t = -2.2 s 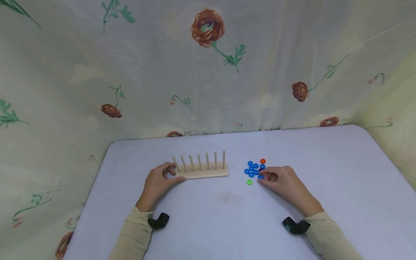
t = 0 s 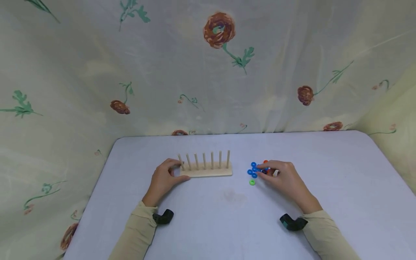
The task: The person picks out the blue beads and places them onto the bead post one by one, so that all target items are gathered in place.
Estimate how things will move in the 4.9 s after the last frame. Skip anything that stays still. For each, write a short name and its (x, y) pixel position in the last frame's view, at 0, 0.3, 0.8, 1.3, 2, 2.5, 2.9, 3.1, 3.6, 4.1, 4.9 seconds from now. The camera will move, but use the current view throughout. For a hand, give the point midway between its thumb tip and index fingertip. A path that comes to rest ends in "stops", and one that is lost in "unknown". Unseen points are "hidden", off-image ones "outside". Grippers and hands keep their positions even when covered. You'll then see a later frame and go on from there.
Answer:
blue ring bead: (256, 170) (248, 165) (225, 153) (203, 152) (183, 152) (181, 154) (185, 170) stops
right hand: (258, 169) (249, 164) (227, 153) (206, 151) (188, 151) (185, 153) (185, 153) (187, 152) (190, 150) (213, 145) (249, 151)

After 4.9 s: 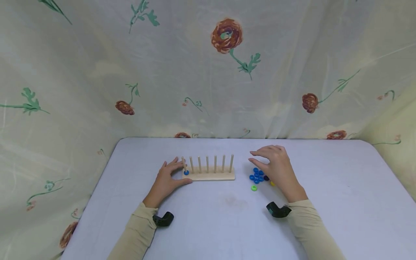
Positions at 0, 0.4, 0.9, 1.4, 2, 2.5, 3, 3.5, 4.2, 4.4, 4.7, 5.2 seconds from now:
blue ring bead: (256, 170) (256, 170) (256, 170) (256, 169) (253, 165) (251, 163) (249, 161) (241, 152) (209, 149) (199, 151) (186, 153) (184, 155)
right hand: (252, 155) (256, 163) (255, 167) (256, 167) (254, 163) (251, 161) (250, 160) (243, 151) (213, 148) (203, 150) (191, 152) (189, 154)

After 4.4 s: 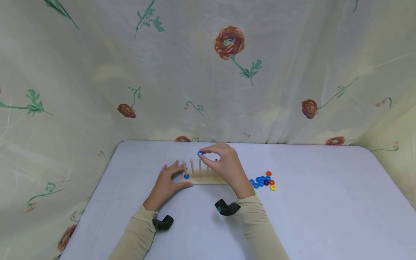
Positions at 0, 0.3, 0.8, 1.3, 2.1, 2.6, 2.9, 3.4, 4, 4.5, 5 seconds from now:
blue ring bead: (200, 154) (186, 156) (184, 158) (184, 159) (186, 174) stops
right hand: (204, 153) (192, 156) (190, 157) (189, 157) (190, 157) (197, 154) (209, 153) (233, 152) (251, 172) (252, 179) (251, 179)

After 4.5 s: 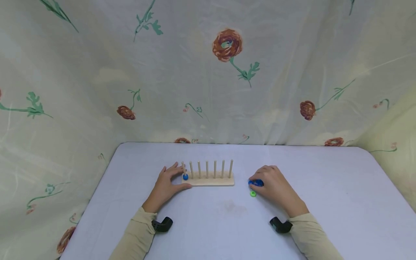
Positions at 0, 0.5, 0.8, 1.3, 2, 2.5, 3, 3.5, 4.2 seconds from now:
blue ring bead: (251, 183) (250, 182) (251, 181) (251, 179) (252, 179) (251, 178) (249, 168) (227, 158) (195, 159)
right hand: (251, 180) (250, 180) (251, 179) (252, 177) (252, 177) (252, 175) (250, 167) (229, 158) (199, 158)

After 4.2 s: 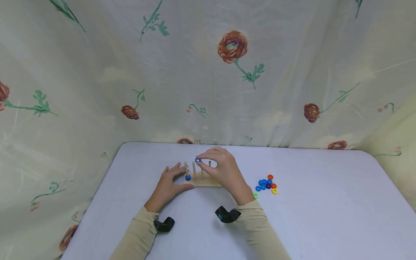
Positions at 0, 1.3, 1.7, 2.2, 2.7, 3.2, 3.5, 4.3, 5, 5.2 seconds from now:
blue ring bead: (198, 160) (188, 175) stops
blue ring bead: (258, 188) (258, 188) (258, 188) (258, 188) (258, 188) (258, 188) (258, 188) (257, 187) (257, 183) (257, 180)
right hand: (202, 159) (191, 156) (192, 157) (200, 152) (224, 146) (248, 156) (256, 167) (257, 185) (256, 181) (257, 178)

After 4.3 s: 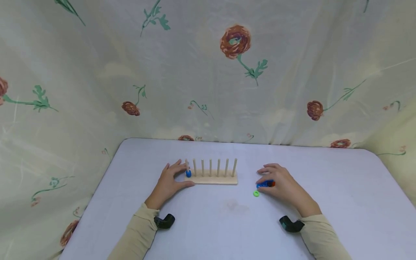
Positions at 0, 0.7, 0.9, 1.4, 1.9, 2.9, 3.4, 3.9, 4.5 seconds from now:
blue ring bead: (259, 186) (258, 181) (258, 178) (258, 178) (258, 174) (215, 159) (194, 157) (186, 159) (188, 171)
right hand: (258, 183) (258, 179) (258, 177) (258, 176) (258, 173) (217, 158) (198, 156) (191, 157) (190, 158)

